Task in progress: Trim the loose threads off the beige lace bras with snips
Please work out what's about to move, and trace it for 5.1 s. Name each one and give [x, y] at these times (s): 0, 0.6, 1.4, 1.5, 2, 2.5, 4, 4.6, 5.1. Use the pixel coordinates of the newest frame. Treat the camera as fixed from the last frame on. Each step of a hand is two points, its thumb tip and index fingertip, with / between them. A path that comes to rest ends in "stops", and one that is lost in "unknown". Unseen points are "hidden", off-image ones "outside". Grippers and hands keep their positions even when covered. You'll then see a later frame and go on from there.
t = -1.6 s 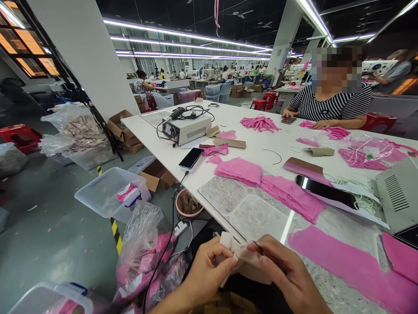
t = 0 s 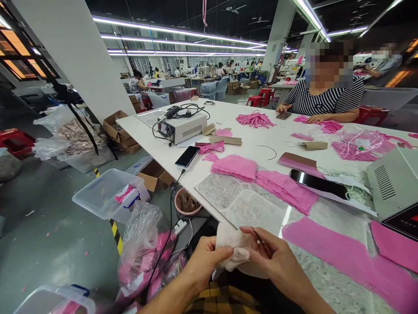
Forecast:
beige lace bra: [234, 247] [228, 245] [219, 231] [217, 235] [222, 238] [225, 244] [230, 253] [226, 259] [223, 263]
thread snips: [261, 242] [252, 245] hidden hidden hidden [258, 231] [261, 221] [258, 234] [258, 229]
left hand: [234, 248]/[238, 248] [228, 241]/[234, 234] [225, 229]/[219, 224] [221, 224]/[215, 219] [218, 229]/[216, 221] [217, 233]/[219, 225] [240, 241]/[240, 240] [239, 255]/[241, 231] [237, 249]/[240, 246]
right hand: [243, 243]/[239, 235] [236, 242]/[236, 225] [230, 246]/[226, 249] [232, 252]/[226, 260] [249, 250]/[241, 250] [241, 235]/[238, 234] [242, 228]/[239, 229] [240, 235]/[244, 246] [240, 234]/[243, 242]

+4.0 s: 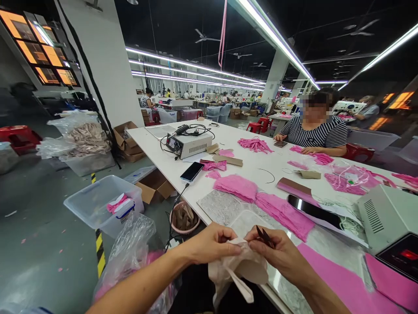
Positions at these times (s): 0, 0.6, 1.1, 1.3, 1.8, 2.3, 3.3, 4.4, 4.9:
beige lace bra: [235, 266] [232, 272] [228, 276] [227, 277] [227, 277] [230, 276] [239, 271] [229, 275] [234, 271]
thread snips: [265, 237] [261, 250] [261, 245] [260, 247] [259, 249] [262, 248] [271, 264] [256, 271] [261, 291]
left hand: [246, 252]/[245, 254] [245, 267]/[245, 246] [243, 262]/[244, 261] [243, 262]/[240, 261] [246, 270]/[242, 265] [248, 259]/[241, 258] [229, 278]/[238, 273] [234, 264]/[235, 269] [229, 296]/[236, 291]
right hand: [248, 242]/[244, 245] [245, 249]/[248, 262] [245, 248]/[247, 258] [243, 254]/[245, 259] [242, 258]/[247, 263] [247, 255]/[249, 257] [254, 258]/[245, 250] [237, 265]/[233, 258] [247, 275]/[241, 280]

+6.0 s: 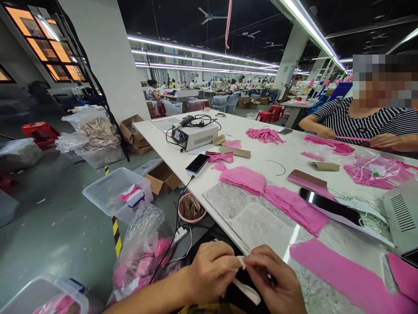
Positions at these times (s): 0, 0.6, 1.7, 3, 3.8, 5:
thread snips: [271, 279] hidden [268, 257] stops
left hand: [235, 264]/[243, 269] [246, 297]/[258, 289] [245, 259]/[246, 263] [254, 259]/[243, 260] [246, 261]/[243, 262] [256, 256]/[247, 261]
right hand: [249, 266]/[245, 266] [252, 261]/[250, 264] [250, 256]/[249, 264] stops

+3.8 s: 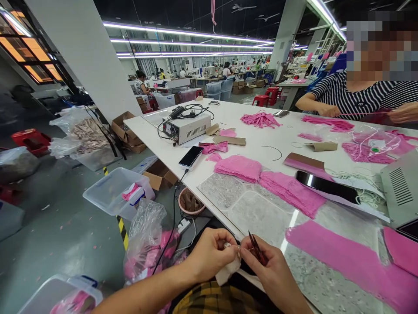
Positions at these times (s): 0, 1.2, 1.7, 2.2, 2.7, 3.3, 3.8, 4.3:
beige lace bra: [229, 266] [232, 265] [232, 266] [230, 266] [230, 267] [229, 267] [241, 266] [239, 265]
thread snips: [257, 249] [259, 248] [260, 249] [259, 247] [258, 243] [256, 245] [264, 273] [269, 305]
left hand: [239, 251]/[236, 251] [247, 246]/[239, 250] [247, 248]/[239, 250] [249, 247]/[239, 251] [249, 249]/[239, 252] [248, 247]/[238, 253] [233, 270]/[246, 271] [230, 291]/[230, 295]
right hand: [240, 246]/[244, 260] [242, 246]/[246, 258] [242, 245]/[247, 258] [241, 247]/[247, 257] [242, 246]/[247, 255] [240, 251]/[247, 259] [247, 262]/[248, 272] [256, 281]/[247, 288]

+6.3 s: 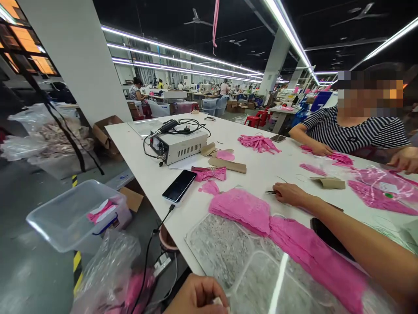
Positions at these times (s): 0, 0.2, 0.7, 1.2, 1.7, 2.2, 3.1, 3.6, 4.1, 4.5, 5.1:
beige lace bra: [219, 304] outside outside outside hidden outside hidden hidden hidden hidden hidden
thread snips: [271, 192] [273, 213] outside outside hidden hidden outside hidden outside outside outside
thin black curved underwire: [283, 180] [262, 187] [258, 243] [263, 250] stops
left hand: outside outside/[223, 311] outside unknown
right hand: [274, 192]/[271, 186] [282, 189]/[281, 187] [290, 310]/[268, 305] outside unknown

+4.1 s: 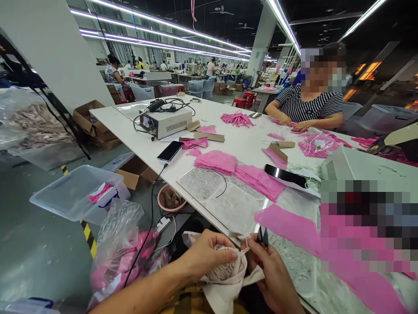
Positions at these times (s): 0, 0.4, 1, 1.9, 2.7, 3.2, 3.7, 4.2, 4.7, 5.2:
beige lace bra: [227, 275] [224, 277] [225, 275] [226, 274] [227, 274] [228, 269] [225, 262] stops
thread snips: [263, 238] [255, 249] [253, 247] [247, 242] [246, 242] [249, 240] [267, 250] [236, 253] stops
left hand: [242, 258]/[238, 259] [238, 252]/[234, 258] [236, 252]/[232, 258] [238, 251]/[234, 257] [235, 255]/[233, 256] [232, 252]/[230, 251] [229, 243]/[227, 244] [229, 241]/[230, 243] stops
right hand: [249, 237]/[247, 243] [237, 252]/[237, 250] [238, 249]/[235, 245] [237, 247]/[237, 253] [235, 247]/[234, 253] [235, 243]/[237, 241] [264, 238]/[245, 238] [240, 249]/[232, 273] [238, 248]/[230, 271] [238, 247]/[228, 268]

